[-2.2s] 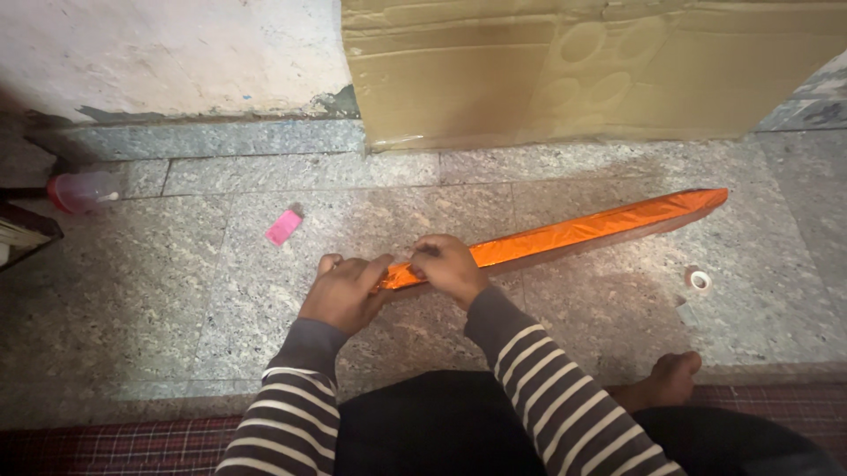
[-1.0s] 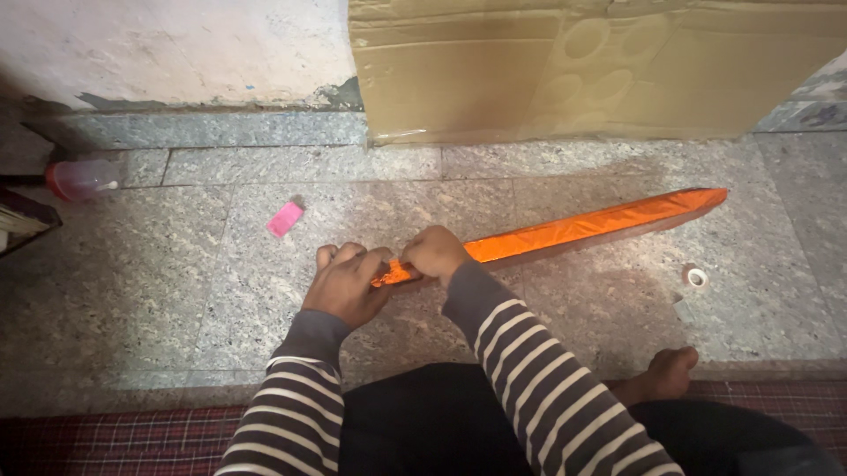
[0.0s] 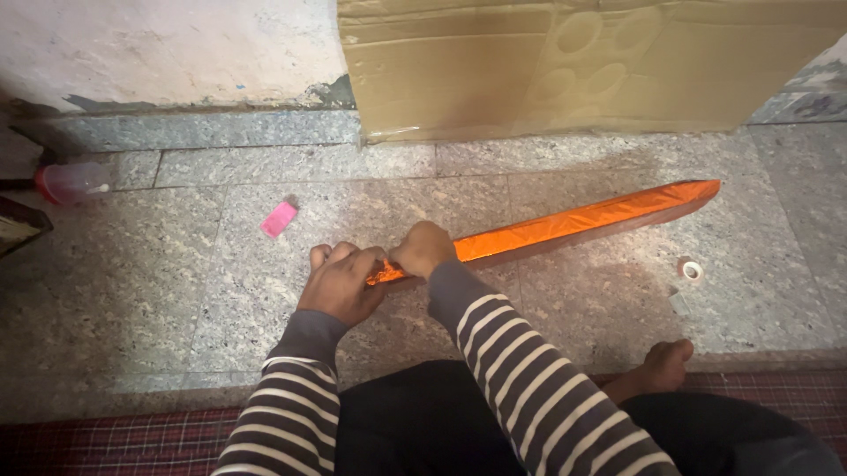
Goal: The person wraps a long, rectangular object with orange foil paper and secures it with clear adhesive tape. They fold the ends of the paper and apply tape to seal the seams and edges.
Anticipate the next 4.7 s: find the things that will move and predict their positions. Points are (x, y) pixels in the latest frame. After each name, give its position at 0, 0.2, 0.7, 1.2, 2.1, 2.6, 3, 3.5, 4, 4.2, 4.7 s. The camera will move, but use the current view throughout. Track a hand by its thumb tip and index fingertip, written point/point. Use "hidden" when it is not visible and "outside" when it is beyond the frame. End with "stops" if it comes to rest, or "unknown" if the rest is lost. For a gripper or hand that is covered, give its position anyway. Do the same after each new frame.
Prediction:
long orange foil-wrapped box: (519, 237) (518, 237) (518, 238) (521, 235) (517, 236) (518, 234) (517, 235) (516, 231) (509, 235) (510, 234) (493, 247)
left hand: (381, 289)/(381, 257) (381, 287)/(379, 259) (382, 285)/(378, 263) (383, 284)/(378, 263) (384, 285)/(376, 265) (387, 286)/(377, 262) (379, 280)/(375, 264) (380, 281)/(376, 263) (385, 286)/(387, 250) (388, 283)/(389, 256) (427, 288)/(413, 240)
right hand: (390, 253)/(409, 255) (392, 255)/(410, 251) (390, 258)/(410, 261) (409, 248)/(418, 236) (409, 258)/(403, 245) (394, 273)/(392, 256) (401, 260)/(391, 249) (405, 263)/(407, 254) (574, 264)/(582, 227) (588, 253)/(595, 214) (551, 272)/(549, 234)

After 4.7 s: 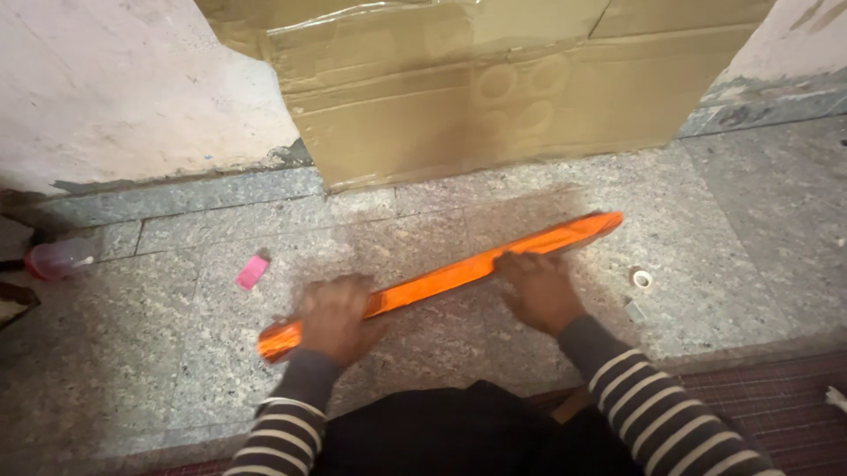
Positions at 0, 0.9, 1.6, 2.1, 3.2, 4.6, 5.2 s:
long orange foil-wrapped box: (447, 279) (400, 318) (396, 317) stops
small roll of clear tape: (642, 279) (642, 279) (642, 279) (642, 279) (645, 293) (495, 320) (500, 313)
left hand: (388, 325)/(370, 281) (399, 317)/(403, 312) (400, 329)/(401, 302) (400, 331)/(402, 306) (409, 317)/(408, 289) (485, 319)/(484, 304) (489, 335)/(487, 303)
right hand: (506, 297)/(499, 261) (568, 265)/(566, 261) (570, 274)/(563, 269) (639, 266)/(633, 260) (653, 306)/(643, 287) (505, 348)/(495, 324) (511, 344)/(500, 328)

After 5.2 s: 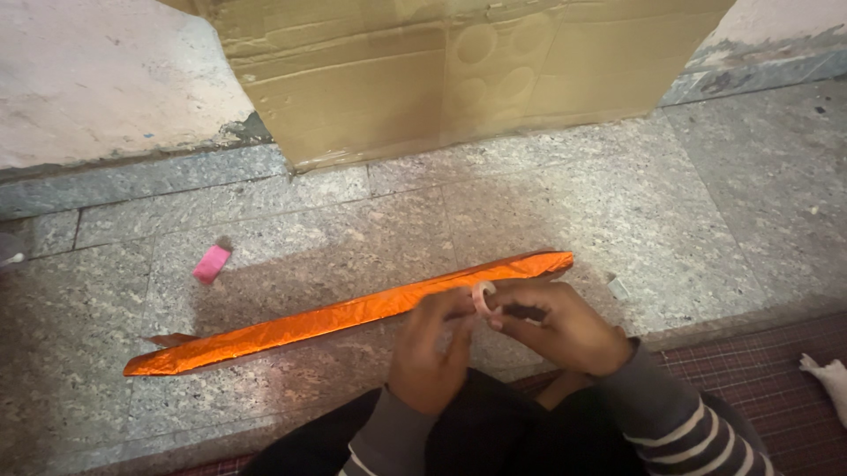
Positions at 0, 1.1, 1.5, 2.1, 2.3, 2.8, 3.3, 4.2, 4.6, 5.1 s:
small roll of clear tape: (483, 297) (490, 314) (486, 310) (484, 307) (490, 304) (487, 310) (487, 311) (473, 326) (473, 337) (473, 344)
left hand: (472, 322)/(469, 290) (474, 332)/(472, 303) (475, 326)/(470, 306) (477, 322)/(472, 309) (473, 318)/(472, 298) (470, 323)/(466, 315) (474, 327)/(469, 307) (477, 329)/(452, 322) (465, 335)/(442, 328) (467, 346)/(446, 331)
right hand: (495, 330)/(483, 313) (492, 345)/(484, 316) (489, 341)/(482, 315) (487, 337)/(482, 317) (490, 335)/(485, 313) (489, 340)/(483, 316) (488, 341)/(482, 321) (486, 346)/(473, 336) (546, 281)/(535, 254) (633, 273)/(635, 287)

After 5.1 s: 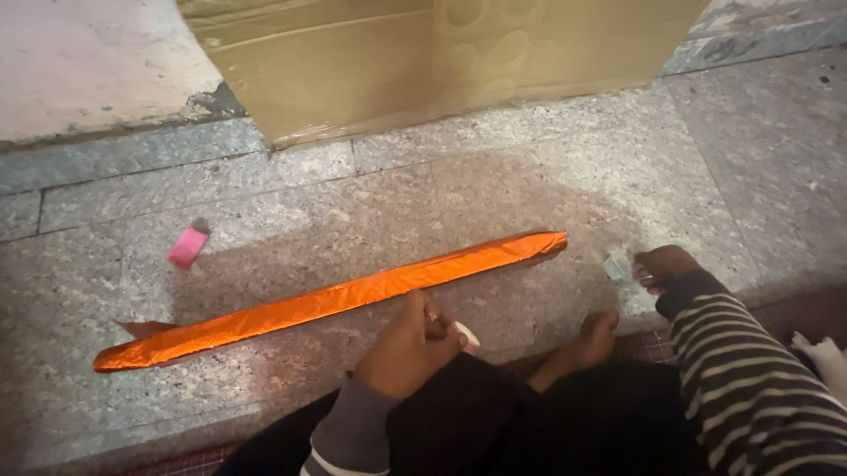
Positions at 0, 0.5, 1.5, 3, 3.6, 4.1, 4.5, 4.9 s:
small roll of clear tape: (466, 335) (464, 334) (478, 355) (470, 322) (466, 320) (462, 319) (467, 322) (469, 322)
small razor blade: (617, 267) (581, 263) (517, 256) (481, 290) (502, 263) (485, 276) (471, 293) (466, 297)
left hand: (459, 338)/(438, 322) (461, 339)/(439, 323) (469, 345)/(450, 329) (471, 318)/(449, 294) (465, 322)/(473, 292) (463, 318)/(464, 280) (469, 323)/(467, 281) (472, 324)/(470, 282)
right hand: (630, 257)/(631, 271) (613, 268)/(629, 263) (537, 253)/(525, 248) (495, 288)/(489, 285) (517, 261)/(509, 260) (501, 285)/(496, 271) (488, 305)/(483, 289) (484, 308)/(480, 294)

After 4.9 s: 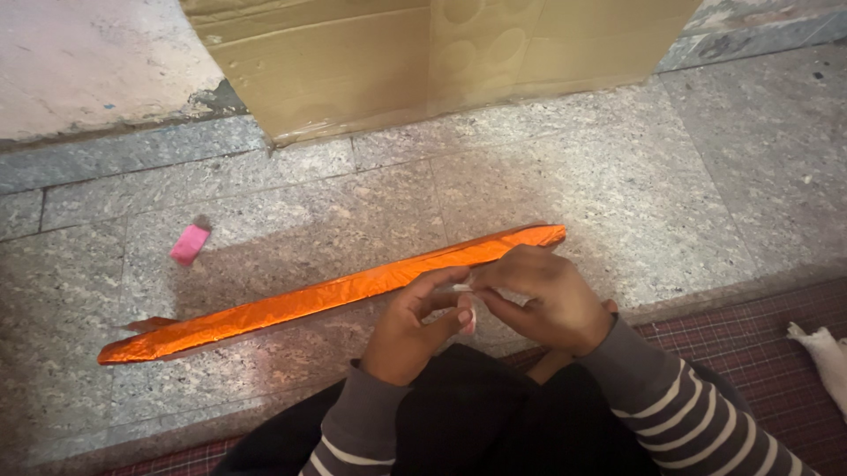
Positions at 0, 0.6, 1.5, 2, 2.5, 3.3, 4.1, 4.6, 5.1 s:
small roll of clear tape: (466, 313) (462, 312) (453, 293) (457, 277) (457, 274) (458, 281) (462, 280) (569, 195) (602, 241)
small razor blade: (463, 287) (479, 273) (556, 269) (597, 266) stops
cut piece of clear tape: hidden (461, 270) (422, 234) (401, 239) (409, 248) (418, 260) (414, 260) (397, 247) (420, 252)
left hand: (469, 315)/(467, 274) (464, 312)/(459, 263) (457, 308)/(415, 238) (463, 300)/(437, 249) (459, 296)/(446, 271) (461, 303)/(448, 291) (444, 293)/(444, 287) (407, 280)/(386, 238) (413, 289)/(385, 235)
right hand: (481, 299)/(477, 285) (500, 286)/(496, 276) (553, 256)/(534, 242) (467, 309)/(462, 288) (468, 307)/(461, 282) (465, 314)/(460, 291) (472, 308)/(462, 286) (571, 212)/(576, 201) (567, 187)/(561, 190)

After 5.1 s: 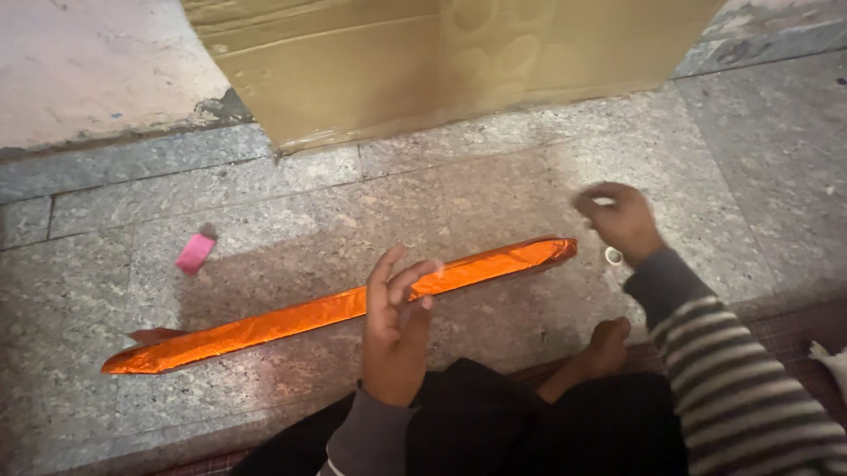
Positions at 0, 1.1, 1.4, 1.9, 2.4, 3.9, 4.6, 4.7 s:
long orange foil-wrapped box: (353, 303) (353, 303) (353, 303) (360, 303) (334, 306) (307, 312) stops
cut piece of clear tape: (434, 267) (467, 265) (467, 267) (583, 202) (548, 209) (482, 260) stops
left hand: (427, 304)/(399, 249) (463, 313)/(438, 253) (463, 315)/(440, 256) (457, 304)/(441, 234) (422, 286)/(431, 268) (470, 288)/(475, 256) stops
right hand: (582, 199)/(576, 202) (481, 266)/(469, 265) (480, 269)/(472, 271) (592, 216)/(586, 204) (540, 244)/(550, 202) (492, 263)/(492, 261) (487, 270)/(495, 266) (485, 272)/(495, 266)

